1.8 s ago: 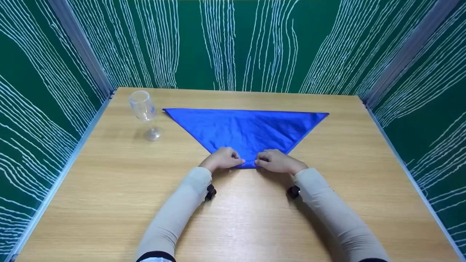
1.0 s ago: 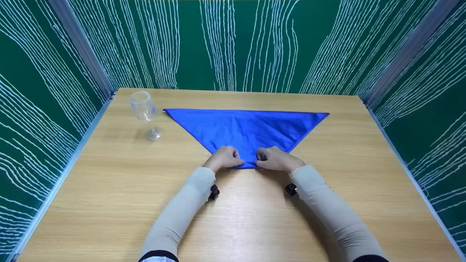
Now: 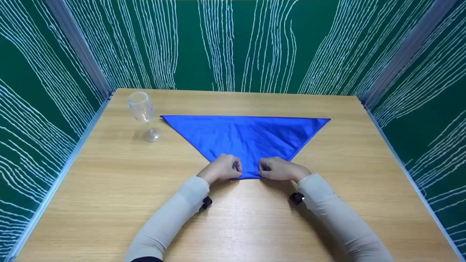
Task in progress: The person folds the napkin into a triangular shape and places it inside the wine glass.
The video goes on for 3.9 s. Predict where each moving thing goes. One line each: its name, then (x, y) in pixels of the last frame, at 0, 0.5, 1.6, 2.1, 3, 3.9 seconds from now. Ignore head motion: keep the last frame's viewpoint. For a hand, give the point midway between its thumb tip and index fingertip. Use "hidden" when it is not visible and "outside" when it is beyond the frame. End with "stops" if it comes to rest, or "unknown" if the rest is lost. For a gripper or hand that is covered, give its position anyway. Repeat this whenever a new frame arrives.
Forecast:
left hand: (249, 172) (251, 175) (251, 175) (251, 169) (249, 163) (248, 163)
right hand: (271, 171) (270, 171) (265, 175) (265, 169) (266, 161) (266, 161)

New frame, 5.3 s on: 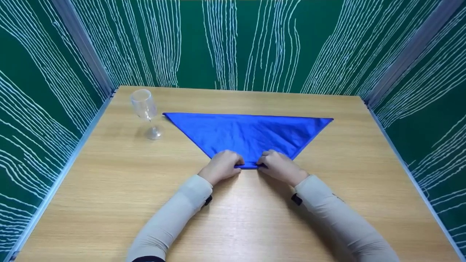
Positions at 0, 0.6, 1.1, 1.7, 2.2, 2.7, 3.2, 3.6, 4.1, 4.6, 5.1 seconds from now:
left hand: (251, 166) (251, 160) (250, 156) (248, 152) (248, 155) (247, 162) (245, 164) (244, 165) (244, 167) (245, 165) (245, 160)
right hand: (268, 165) (268, 161) (268, 157) (267, 152) (269, 155) (271, 162) (270, 163) (271, 164) (273, 168) (274, 165) (273, 160)

